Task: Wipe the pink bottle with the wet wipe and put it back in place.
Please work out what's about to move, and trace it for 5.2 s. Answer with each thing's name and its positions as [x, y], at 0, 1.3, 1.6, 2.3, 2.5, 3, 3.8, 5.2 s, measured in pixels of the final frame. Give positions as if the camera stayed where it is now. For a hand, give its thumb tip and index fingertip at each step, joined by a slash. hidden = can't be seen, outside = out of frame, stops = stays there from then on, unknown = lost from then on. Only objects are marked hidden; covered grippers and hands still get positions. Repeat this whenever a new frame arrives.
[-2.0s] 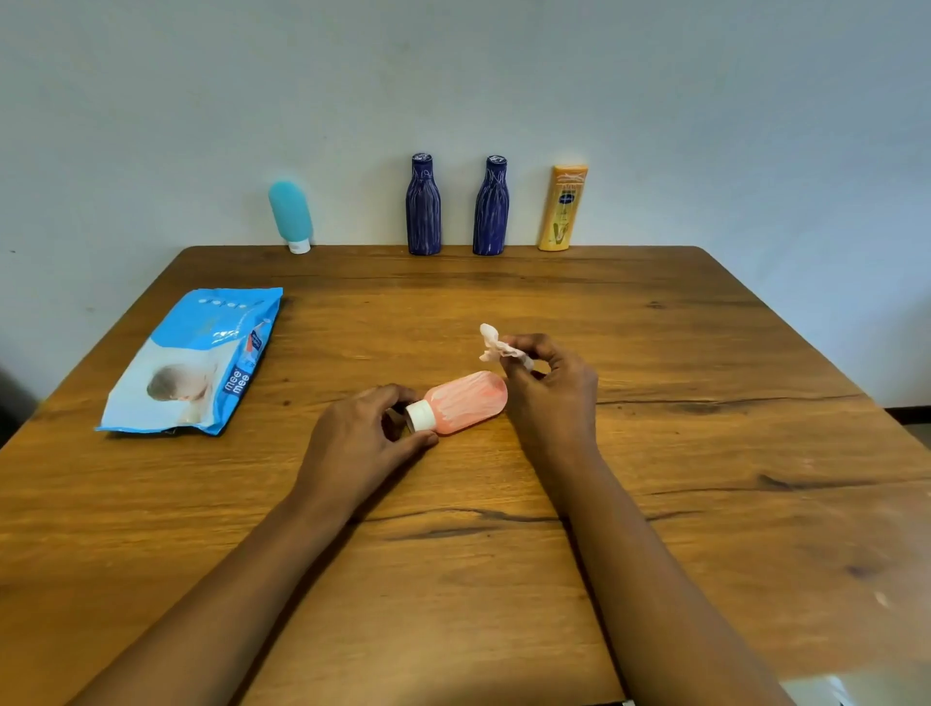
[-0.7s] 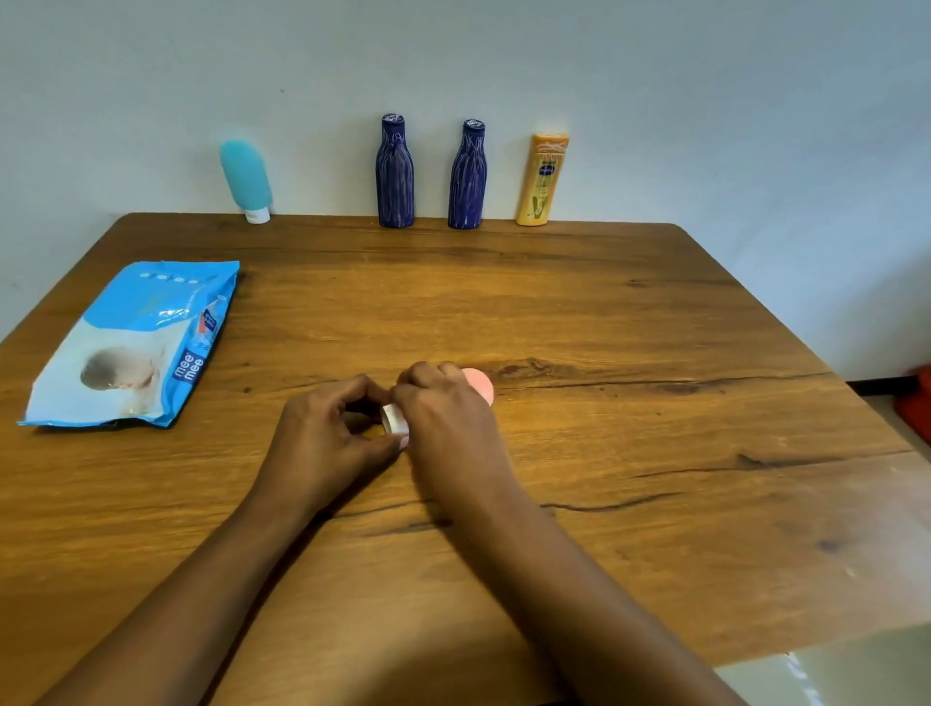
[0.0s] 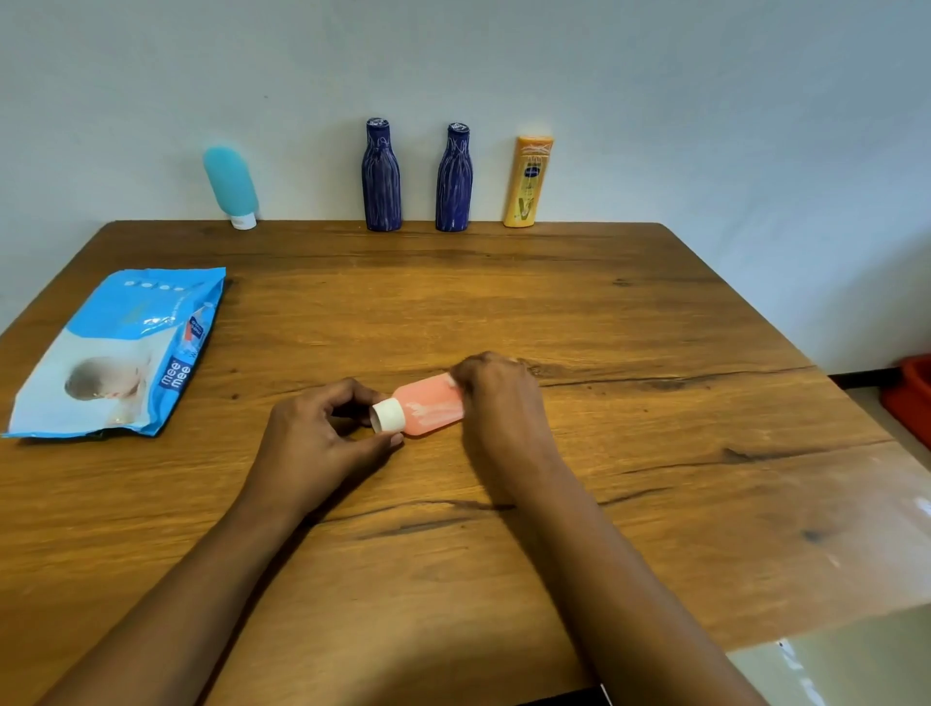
crumpled white wet wipe: [452, 381] hidden [399, 413] [453, 382] [448, 382] [433, 383] [406, 385] [464, 361]
left hand: [402, 441]/[391, 403] [401, 430]/[390, 394] [395, 429]/[390, 396] [406, 442]/[394, 406] [403, 444]/[389, 410] [401, 441]/[390, 406] [403, 435]/[399, 409] [392, 396]/[387, 389]
right hand: [470, 380]/[451, 371] [466, 414]/[448, 382] [410, 448]/[396, 423] [473, 383]/[452, 364] [416, 415]/[396, 390] [453, 416]/[431, 390] [422, 418]/[408, 384] [479, 380]/[465, 344]

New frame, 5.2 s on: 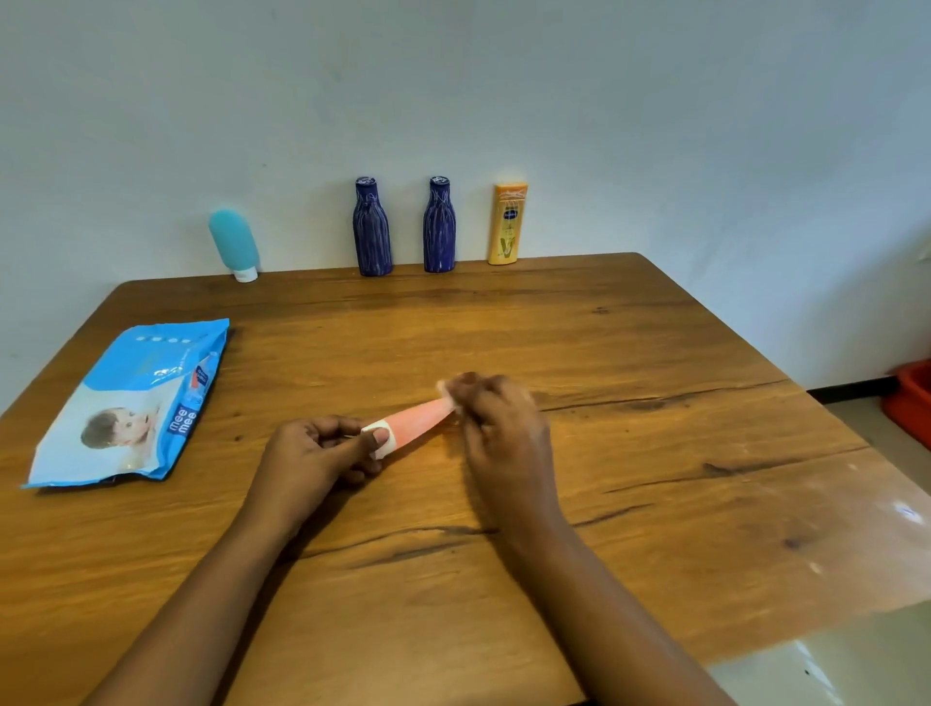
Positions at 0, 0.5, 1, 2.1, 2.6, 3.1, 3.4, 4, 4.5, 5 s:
pink bottle with white cap: [412, 424] [409, 417] [406, 421] [359, 365] [347, 363] [358, 363] [406, 419] [408, 446] stops
crumpled white wet wipe: [447, 393] hidden hidden [386, 320] [353, 312] [402, 392] [451, 381] [421, 420] [438, 421] hidden
left hand: [383, 430]/[378, 424] [381, 419]/[378, 427] [380, 416]/[381, 431] [310, 392]/[325, 389] [302, 391]/[326, 390] [303, 389]/[325, 388] [361, 415]/[369, 446] [380, 476]/[368, 437] stops
right hand: [462, 410]/[446, 378] [446, 403]/[430, 380] [424, 420]/[403, 394] [405, 322]/[385, 296] [372, 302]/[350, 282] [407, 387]/[395, 376] [464, 381]/[453, 357] [434, 413]/[417, 399] [452, 427]/[433, 406] [428, 434]/[410, 413]

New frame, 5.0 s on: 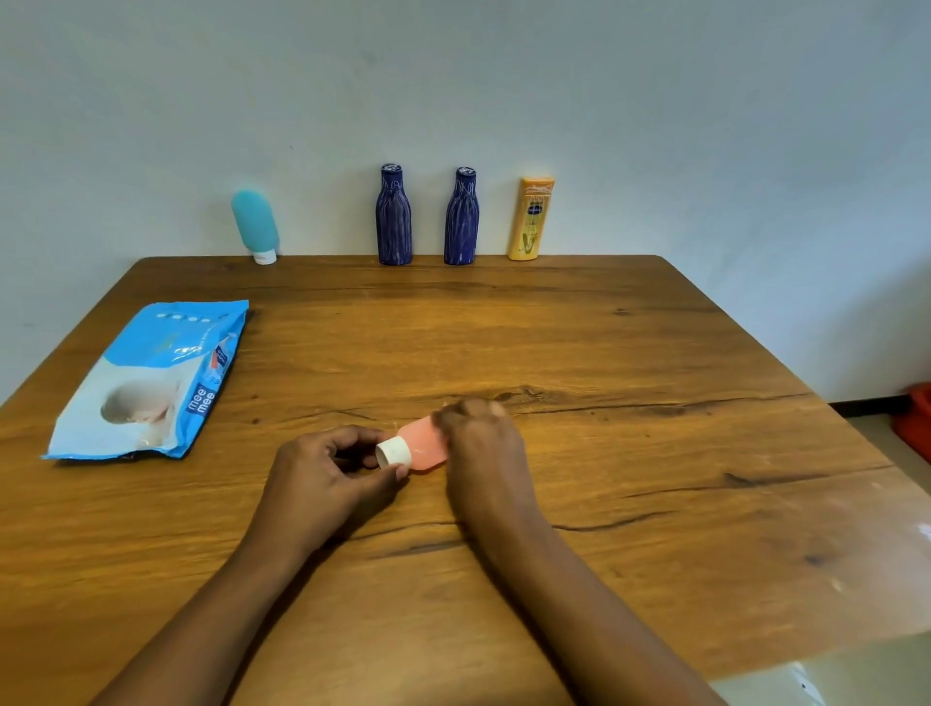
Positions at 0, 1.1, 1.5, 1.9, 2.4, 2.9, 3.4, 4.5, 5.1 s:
pink bottle with white cap: [426, 441] [433, 440] [430, 441] [432, 438] [433, 436] [406, 450] [422, 450] [409, 444] [401, 436]
crumpled white wet wipe: hidden hidden [434, 426] [430, 426] [425, 426] [419, 426] [441, 410] [429, 388] [447, 411]
left hand: [403, 474]/[392, 432] [406, 478]/[394, 438] [406, 482]/[396, 438] [404, 481]/[398, 441] [402, 478]/[400, 439] [399, 430]/[380, 378] [431, 454]/[423, 393] [425, 431]/[417, 397] [410, 447]/[400, 401]
right hand: [449, 428]/[430, 405] [474, 417]/[455, 398] [437, 461]/[415, 424] [415, 466]/[395, 443] [416, 474]/[402, 446] [426, 433]/[416, 405] [435, 416]/[436, 390] [435, 406]/[428, 386] [455, 442]/[441, 425]

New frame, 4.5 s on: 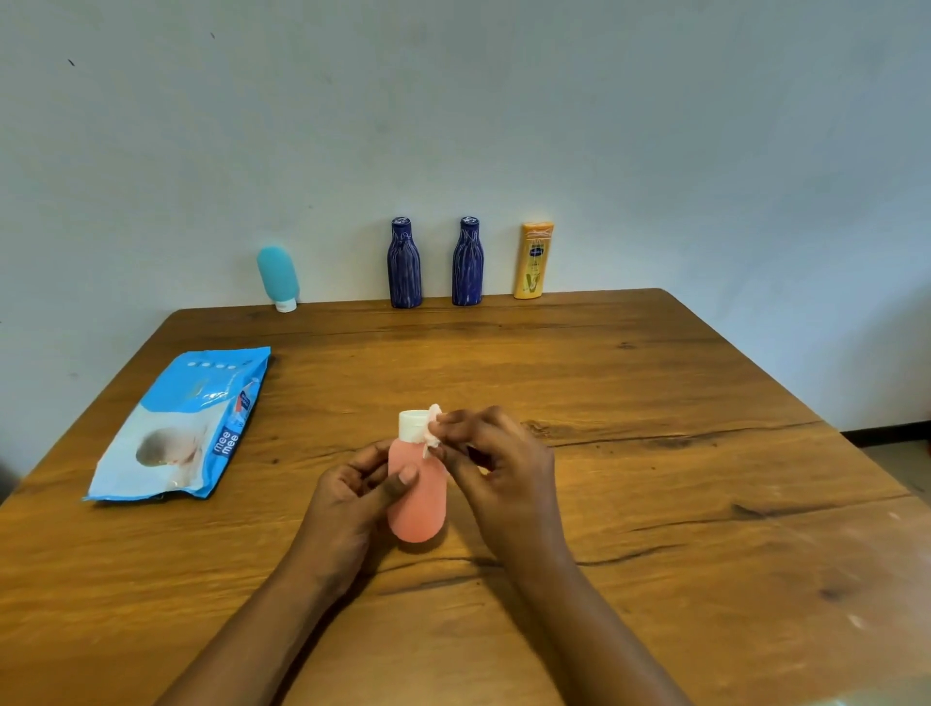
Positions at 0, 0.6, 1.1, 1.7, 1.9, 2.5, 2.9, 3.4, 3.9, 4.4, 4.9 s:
pink bottle with white cap: [416, 480] [409, 473] [431, 491] [409, 468] [396, 456] [401, 460] [392, 460] [394, 458] [393, 476] [360, 364] [330, 268]
crumpled white wet wipe: [433, 426] [452, 448] [459, 474] [464, 435] [445, 418] [408, 402] [401, 412] [442, 415] [447, 434] [465, 420] [411, 364]
left hand: [430, 468]/[423, 435] [417, 483]/[408, 439] [429, 496]/[434, 454] [428, 475]/[407, 433] [404, 465]/[388, 426] [411, 469]/[398, 429] [406, 473]/[392, 431] [405, 476]/[401, 437] [369, 465]/[345, 436] [370, 396]/[347, 390] [347, 284]/[325, 291]
right hand: [439, 443]/[433, 425] [459, 478]/[446, 461] [466, 463]/[448, 450] [466, 437]/[454, 422] [441, 417]/[440, 400] [430, 402]/[417, 381] [417, 416]/[397, 401] [455, 411]/[438, 400] [457, 436]/[451, 425] [468, 421]/[465, 409] [414, 364]/[409, 355]

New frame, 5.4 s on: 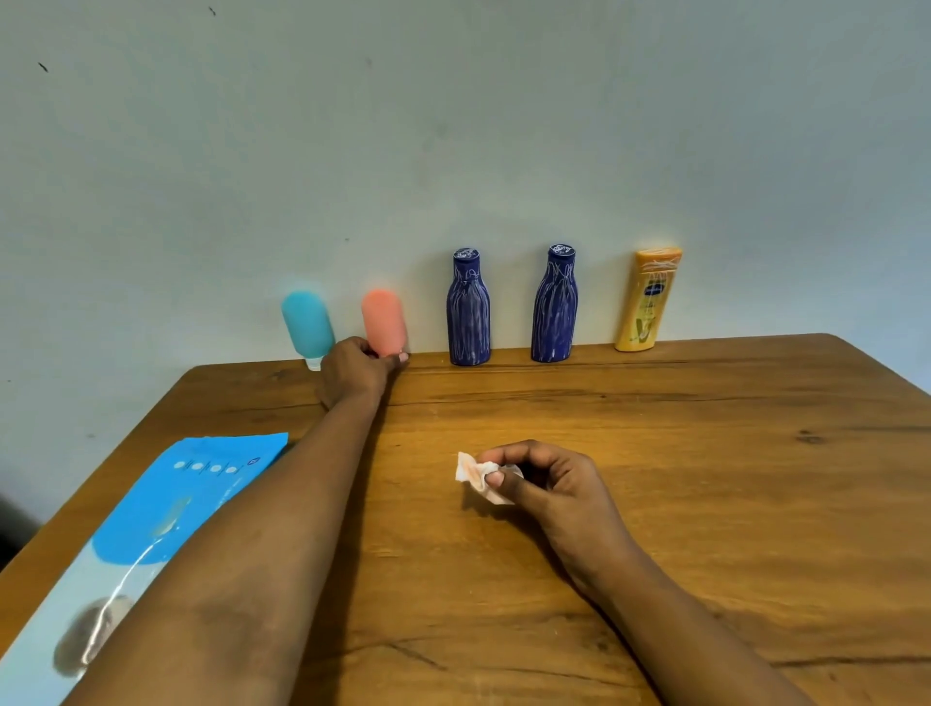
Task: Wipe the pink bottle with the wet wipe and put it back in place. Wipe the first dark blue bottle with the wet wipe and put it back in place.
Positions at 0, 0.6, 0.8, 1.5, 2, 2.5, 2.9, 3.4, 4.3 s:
crumpled white wet wipe: [483, 476] [511, 458] [539, 435] [573, 418] [822, 612] outside outside hidden hidden
dark blue bottle: [468, 310] [468, 310] [468, 310] [486, 305] [606, 678] outside outside outside outside
left hand: [408, 349]/[374, 351] [404, 313]/[391, 272] [454, 259]/[476, 207] [456, 263]/[462, 239] outside/[478, 688] outside outside outside outside
right hand: [487, 475]/[481, 458] [516, 455]/[512, 436] [545, 434]/[540, 414] [582, 421]/[582, 405] [814, 600]/[845, 572] outside/[600, 704] outside outside outside/[536, 686]

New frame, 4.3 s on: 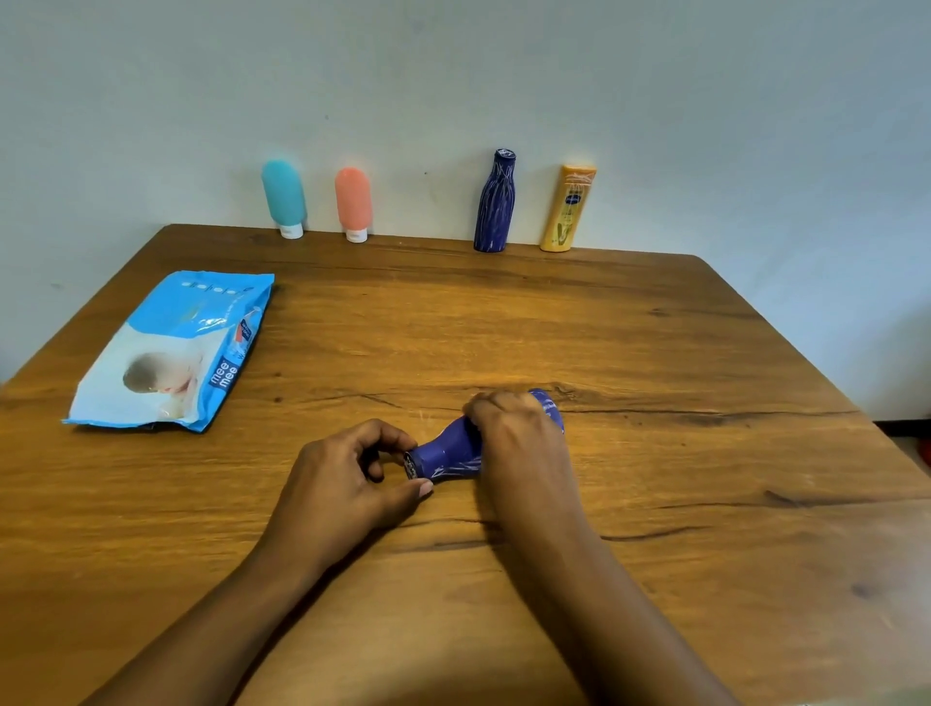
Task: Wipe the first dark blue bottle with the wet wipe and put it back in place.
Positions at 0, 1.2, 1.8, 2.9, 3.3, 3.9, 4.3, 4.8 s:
crumpled white wet wipe: hidden hidden hidden [431, 444] [470, 432] [532, 404] [466, 423] [469, 421]
dark blue bottle: [480, 438] [482, 441] [497, 432] [492, 422] [491, 428] [487, 429] [493, 423] [497, 428]
right hand: [469, 428]/[457, 387] [504, 407]/[492, 379] [446, 447]/[426, 413] [436, 474]/[431, 444] [484, 468]/[470, 436] [540, 427]/[528, 397] [482, 458]/[467, 424] [486, 469]/[467, 424]

